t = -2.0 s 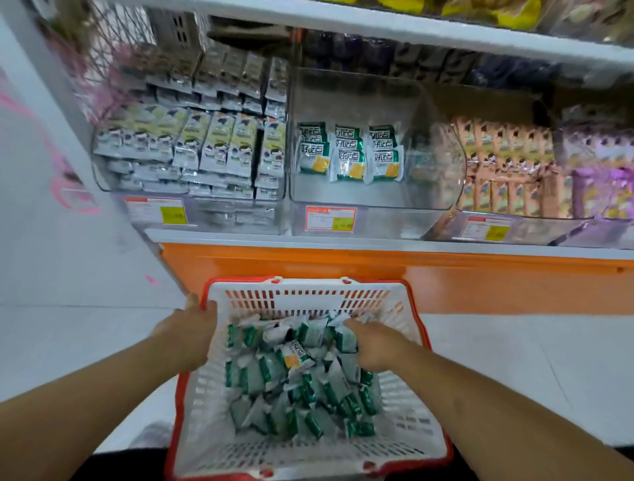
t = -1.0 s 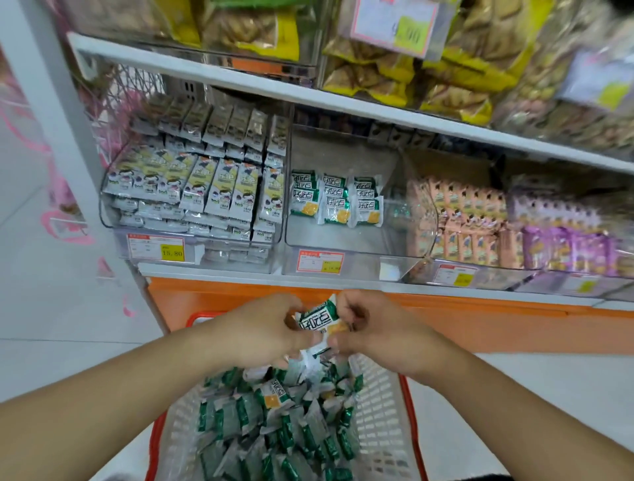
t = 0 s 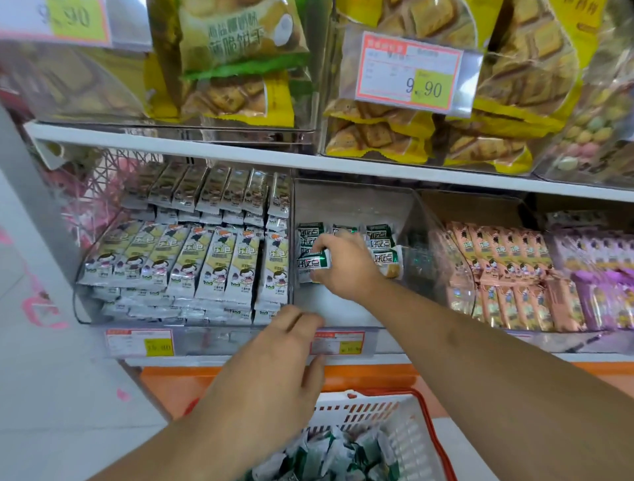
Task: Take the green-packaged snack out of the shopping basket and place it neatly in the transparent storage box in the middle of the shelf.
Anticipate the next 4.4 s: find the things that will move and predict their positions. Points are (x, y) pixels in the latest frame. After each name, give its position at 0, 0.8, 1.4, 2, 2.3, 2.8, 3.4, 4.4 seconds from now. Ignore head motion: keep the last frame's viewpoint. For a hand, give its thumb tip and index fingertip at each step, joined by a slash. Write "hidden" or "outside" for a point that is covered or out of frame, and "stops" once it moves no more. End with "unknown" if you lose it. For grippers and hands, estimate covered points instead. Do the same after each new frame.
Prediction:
green and white snack packet: outside outside outside (305, 460) (362, 419) (371, 271) (359, 269) (353, 274)
left hand: (328, 346)/(330, 313) (308, 367)/(320, 333) (207, 474)/(179, 434) (278, 455)/(271, 441) (363, 424)/(358, 402) (372, 277)/(365, 253) (362, 273)/(351, 251) outside/(189, 431)
right hand: (308, 276)/(314, 253) (354, 285)/(361, 274) outside/(311, 478) outside/(307, 436) (371, 437)/(359, 397) (448, 306)/(457, 250) (449, 308)/(453, 255) outside

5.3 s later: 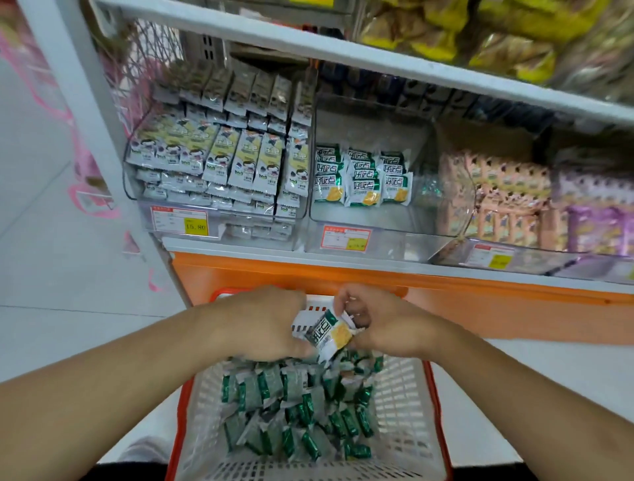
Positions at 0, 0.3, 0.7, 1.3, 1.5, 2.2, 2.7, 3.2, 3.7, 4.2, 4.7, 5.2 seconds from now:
green and white snack packet: (330, 334) (369, 275) (407, 196) (400, 192) (402, 194) (397, 200) stops
green and white snack packet: hidden hidden hidden hidden hidden hidden hidden (337, 354) (357, 258) (362, 185) (327, 198) (329, 200)
left hand: (311, 346)/(302, 317) (364, 278)/(361, 260) (408, 194)/(408, 174) (399, 192)/(402, 174) (398, 192)/(403, 171) (354, 294)/(365, 289) (226, 353)/(218, 334) (286, 332)/(268, 328) (360, 268)/(357, 256) (339, 233)/(341, 204) (336, 232)/(342, 206) (324, 248)/(333, 236)
right hand: (350, 348)/(337, 319) (387, 296)/(390, 265) (463, 209)/(480, 174) (462, 220)/(479, 185) (463, 220)/(479, 186) (425, 265)/(419, 259) (365, 371)/(368, 342) (353, 348)/(347, 347) (366, 272)/(360, 231) (356, 191)/(372, 174) (332, 198)/(342, 182) (382, 204)/(367, 191)

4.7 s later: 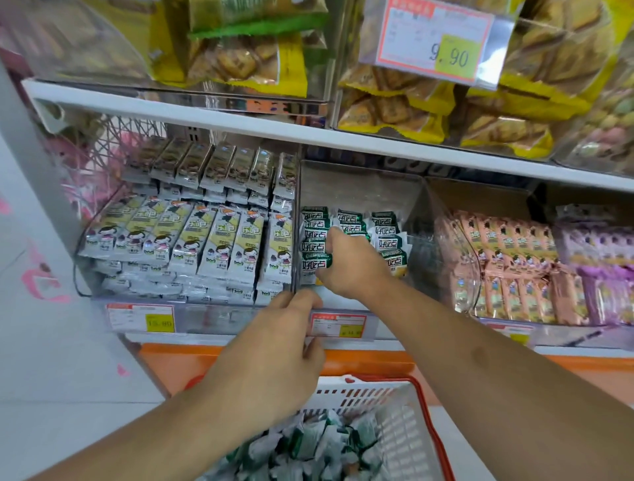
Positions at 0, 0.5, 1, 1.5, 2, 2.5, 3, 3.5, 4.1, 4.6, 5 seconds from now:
green and white snack packet: hidden hidden hidden hidden (323, 444) (393, 286) (354, 272) stops
left hand: (324, 327)/(330, 294) (310, 351)/(320, 336) (216, 434)/(207, 403) (197, 460)/(170, 421) (270, 458)/(253, 435) (347, 337)/(345, 301) (341, 324)/(346, 313) (334, 330)/(343, 318) (201, 448)/(192, 434) (198, 469)/(196, 466) (249, 442)/(233, 426)
right hand: (321, 269)/(331, 251) (377, 282)/(358, 269) (340, 471)/(319, 428) (320, 468)/(330, 461) (338, 456)/(320, 424) (384, 292)/(391, 266) (353, 280)/(358, 258) (356, 276)/(371, 242) outside/(300, 461) (258, 469)/(261, 468) (270, 451)/(264, 403)

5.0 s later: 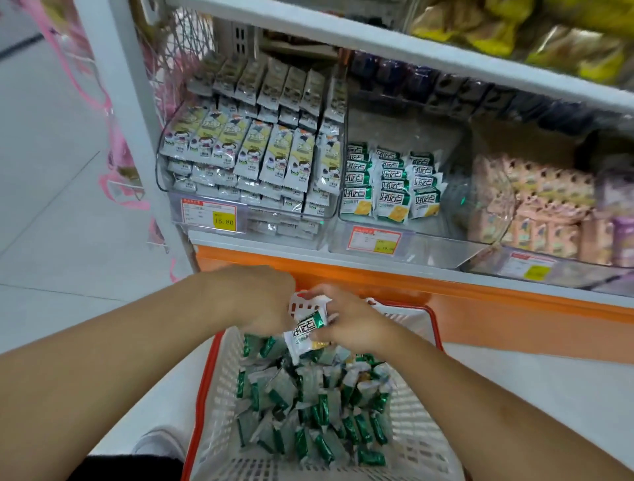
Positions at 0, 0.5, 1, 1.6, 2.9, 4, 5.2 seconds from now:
green and white snack packet: (308, 329) (414, 247) (441, 204) (435, 208) (429, 210) stops
green and white snack packet: hidden hidden hidden hidden hidden (369, 306) (357, 210)
left hand: (296, 320)/(281, 311) (413, 248)/(416, 219) (441, 203)/(442, 186) (433, 206)/(434, 192) (325, 326)/(334, 316) (367, 324)/(349, 310) (354, 241)/(364, 203)
right hand: (308, 338)/(303, 303) (422, 232)/(422, 215) (499, 210)/(504, 173) (493, 213)/(500, 187) (409, 312)/(404, 302) (366, 309)/(370, 295) (358, 211)/(362, 194)

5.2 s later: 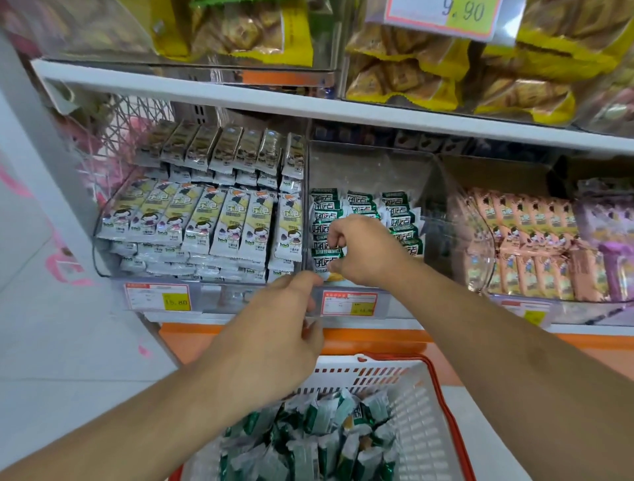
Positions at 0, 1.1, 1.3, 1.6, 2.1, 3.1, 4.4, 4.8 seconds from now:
green and white snack packet: hidden hidden hidden hidden (351, 363) (366, 264) (373, 266) (373, 266)
left hand: (321, 314)/(330, 267) (231, 440)/(215, 418) (237, 446)/(224, 431) (248, 449)/(220, 459) (354, 375)/(352, 363) (346, 314)/(357, 267) (212, 439)/(187, 395) (216, 441)/(189, 384)
right hand: (331, 266)/(333, 248) outside/(293, 431) outside/(293, 433) (318, 477)/(321, 464) (353, 368)/(358, 354) (371, 272)/(391, 236) (310, 445)/(317, 389) (322, 434)/(327, 429)

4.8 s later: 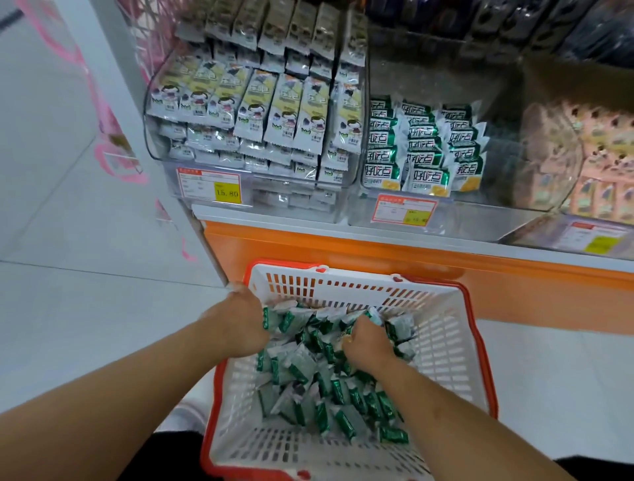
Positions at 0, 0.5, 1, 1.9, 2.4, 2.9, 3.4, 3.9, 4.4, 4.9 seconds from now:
green and white snack packet: hidden (404, 296) (503, 155) (472, 188) (468, 189) (468, 189) (468, 189) (468, 189) hidden hidden
green and white snack packet: hidden hidden hidden hidden (392, 337) (392, 337) (386, 334) (429, 276) (469, 133) (381, 183)
left hand: (260, 329)/(234, 282) (388, 285)/(380, 279) (506, 153)/(499, 128) (471, 191)/(467, 159) (476, 227)/(477, 226) (231, 353)/(250, 311) (275, 326)/(252, 318) (427, 306)/(414, 281) (383, 215)/(399, 177) (377, 215)/(398, 173)
right hand: (350, 339)/(355, 337) (418, 315)/(407, 281) (578, 145)/(578, 104) (545, 173)/(562, 116) (585, 186)/(581, 178) (420, 343)/(396, 314) (404, 337)/(394, 328) (428, 288)/(430, 260) (450, 146)/(466, 106) (380, 195)/(396, 166)

